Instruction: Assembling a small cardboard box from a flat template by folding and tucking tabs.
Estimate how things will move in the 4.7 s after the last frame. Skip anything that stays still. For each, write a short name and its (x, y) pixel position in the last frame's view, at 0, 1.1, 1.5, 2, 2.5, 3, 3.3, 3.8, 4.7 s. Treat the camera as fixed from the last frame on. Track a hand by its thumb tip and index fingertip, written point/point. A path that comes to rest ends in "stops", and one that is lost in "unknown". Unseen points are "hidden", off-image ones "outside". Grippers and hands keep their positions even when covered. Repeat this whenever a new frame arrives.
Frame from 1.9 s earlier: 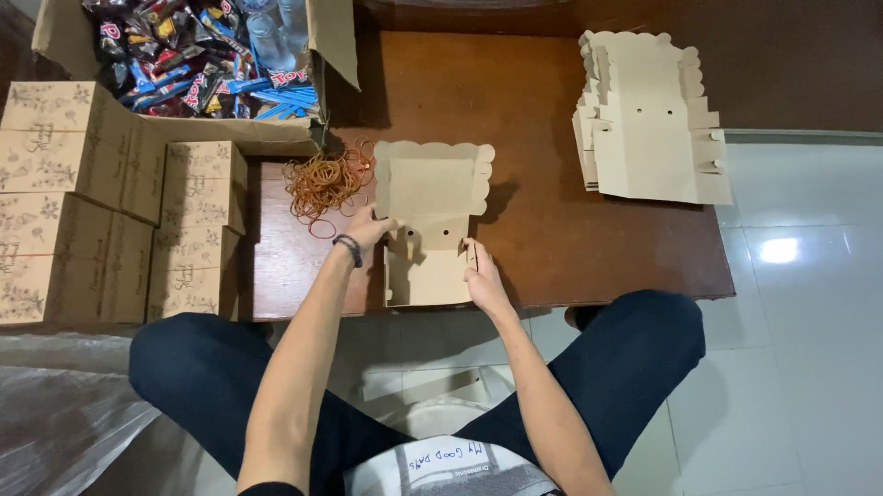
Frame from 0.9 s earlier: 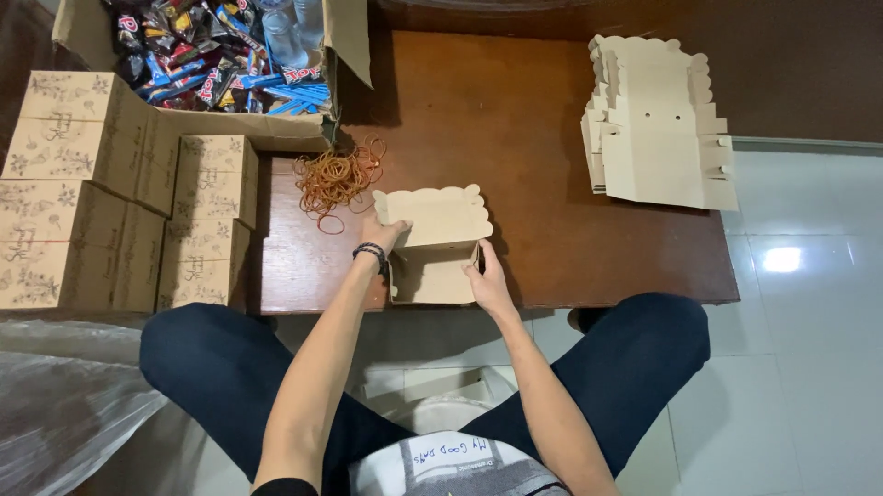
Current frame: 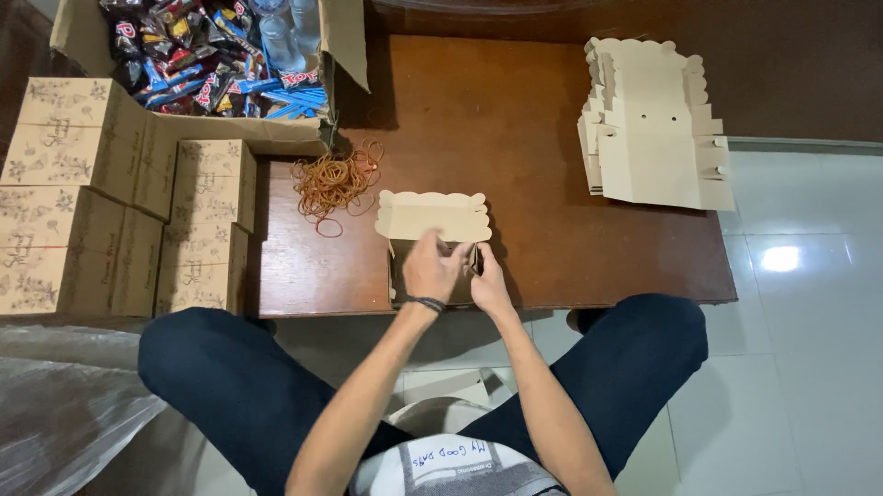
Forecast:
left hand: (467, 246)/(443, 234) (465, 254)/(468, 256) stops
right hand: (466, 271)/(467, 247) (477, 260)/(475, 259) stops

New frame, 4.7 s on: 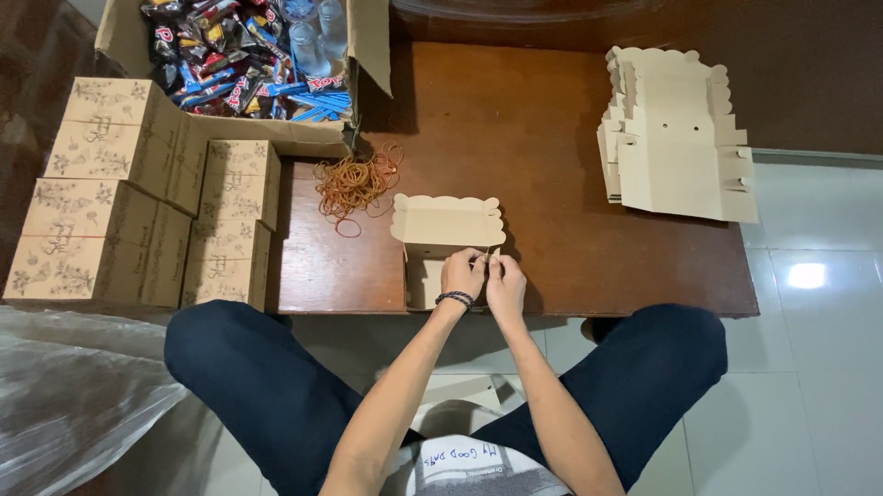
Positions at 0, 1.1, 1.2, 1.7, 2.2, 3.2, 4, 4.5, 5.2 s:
small scalloped cardboard box: (446, 251) (453, 252) (454, 252) (462, 252) (462, 255) (470, 251) stops
left hand: (483, 258)/(486, 257) (483, 262)/(487, 264) (483, 263)/(487, 264) (477, 278)/(476, 268) (417, 277)/(389, 269) (431, 280)/(421, 267) (419, 268)/(422, 266) (420, 266)/(421, 268) (424, 262)/(425, 270)
right hand: (495, 258)/(489, 267) (487, 261)/(495, 266) (489, 262)/(495, 268) (505, 259)/(507, 270) (500, 252)/(509, 250) (439, 280)/(428, 257) (430, 281)/(426, 255) stops

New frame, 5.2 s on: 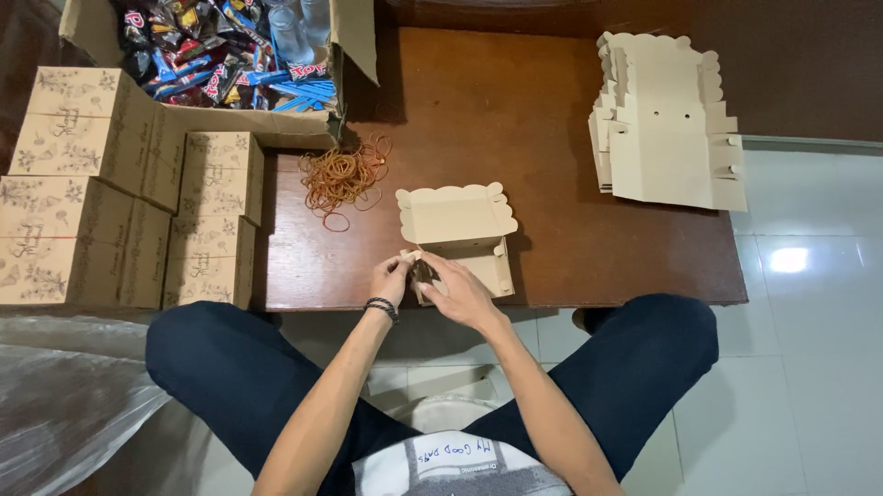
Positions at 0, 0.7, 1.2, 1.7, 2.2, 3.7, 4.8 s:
right hand: (419, 285)/(418, 254) (418, 289)/(423, 254) (418, 290)/(419, 256) (420, 294)/(419, 256) (417, 301)/(421, 261) (415, 295)/(418, 256) (436, 275)/(437, 257)

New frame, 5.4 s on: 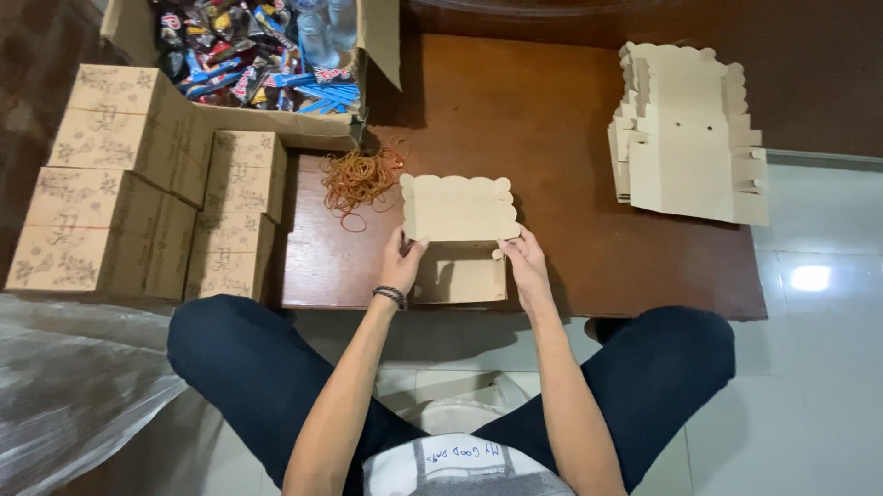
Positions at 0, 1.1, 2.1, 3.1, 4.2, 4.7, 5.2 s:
small scalloped cardboard box: (459, 242) (465, 259) (471, 271) (465, 274) stops
left hand: (426, 237)/(417, 222) (413, 247)/(418, 222) (410, 253)/(430, 246) (423, 257)/(429, 244) (419, 264)/(430, 269) (414, 261)/(422, 264) (407, 258)/(416, 259)
right hand: (501, 243)/(513, 223) (513, 238)/(513, 231) (524, 243)/(523, 237) (497, 248)/(512, 236) (467, 265)/(470, 264) (493, 258)/(493, 256) (520, 249)/(519, 248)

